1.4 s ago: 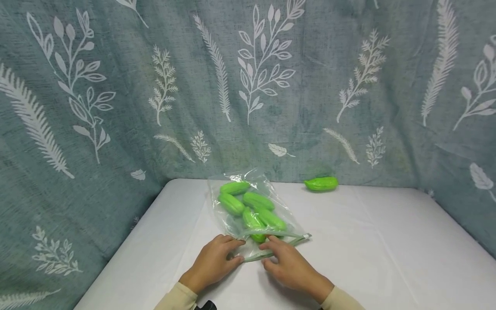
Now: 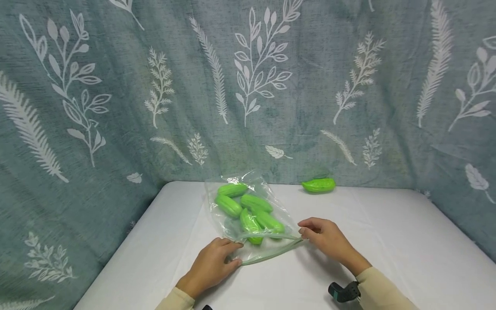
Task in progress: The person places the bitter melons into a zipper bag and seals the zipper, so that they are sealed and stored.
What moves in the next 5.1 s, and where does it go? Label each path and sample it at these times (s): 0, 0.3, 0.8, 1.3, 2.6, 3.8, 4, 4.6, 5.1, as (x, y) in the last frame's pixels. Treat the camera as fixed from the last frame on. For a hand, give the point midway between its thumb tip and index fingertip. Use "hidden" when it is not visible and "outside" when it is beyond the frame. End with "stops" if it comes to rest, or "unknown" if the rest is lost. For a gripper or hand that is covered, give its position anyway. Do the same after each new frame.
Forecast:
right hand: (303, 224) (315, 214) (329, 198) (331, 190) (326, 183) (325, 185) (325, 185) (329, 185) (331, 183)

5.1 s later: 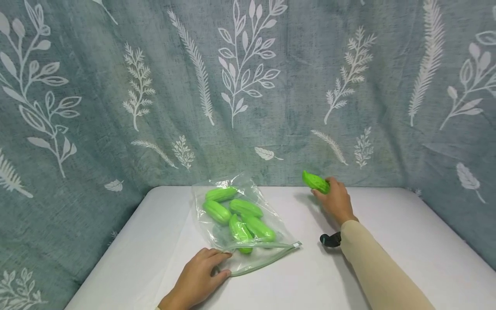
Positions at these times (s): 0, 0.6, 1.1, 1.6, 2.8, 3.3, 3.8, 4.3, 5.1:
green bitter melon: (317, 183) (323, 191) (320, 200) (319, 211) (316, 224) (311, 228) (302, 234) (294, 243) (282, 258)
right hand: (322, 184) (328, 192) (326, 200) (326, 209) (325, 221) (320, 224) (312, 233) (304, 240) (293, 254)

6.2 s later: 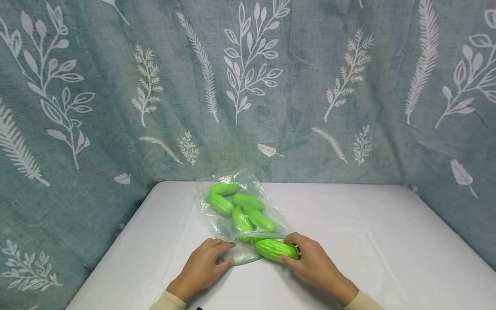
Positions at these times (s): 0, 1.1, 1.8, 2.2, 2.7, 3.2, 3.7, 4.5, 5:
green bitter melon: (276, 250) (266, 250) (261, 250) (258, 248) (257, 247) (256, 246) (255, 244) (247, 237) (243, 234)
right hand: (286, 247) (280, 250) (275, 251) (270, 249) (276, 249) (279, 256) (272, 259) (260, 260) (255, 261)

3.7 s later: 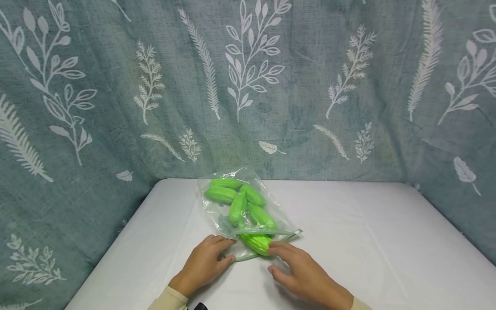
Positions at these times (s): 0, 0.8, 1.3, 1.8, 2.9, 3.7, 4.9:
green bitter melon: (256, 241) (248, 234) (244, 231) (243, 229) stops
left hand: (242, 246) (241, 247) (241, 247) (241, 247) (241, 247) (240, 247) (261, 245)
right hand: (273, 256) (261, 257) (256, 258) (255, 259) (288, 243) (306, 226) (303, 228)

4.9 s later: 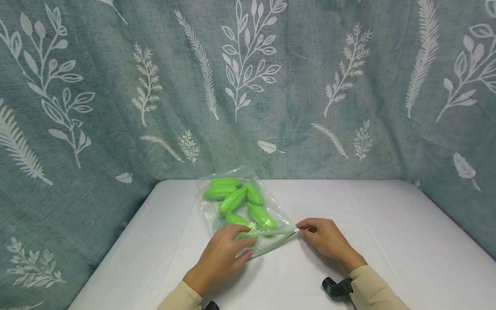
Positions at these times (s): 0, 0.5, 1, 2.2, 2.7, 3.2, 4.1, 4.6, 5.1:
left hand: (260, 244) (287, 235) (296, 227) (298, 224) (298, 224) (298, 223) (293, 225) stops

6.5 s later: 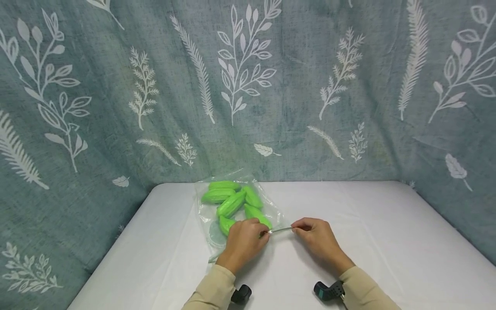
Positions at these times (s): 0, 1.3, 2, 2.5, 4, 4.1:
left hand: (274, 230) (265, 234) (256, 236) (250, 238) (229, 245) (229, 245)

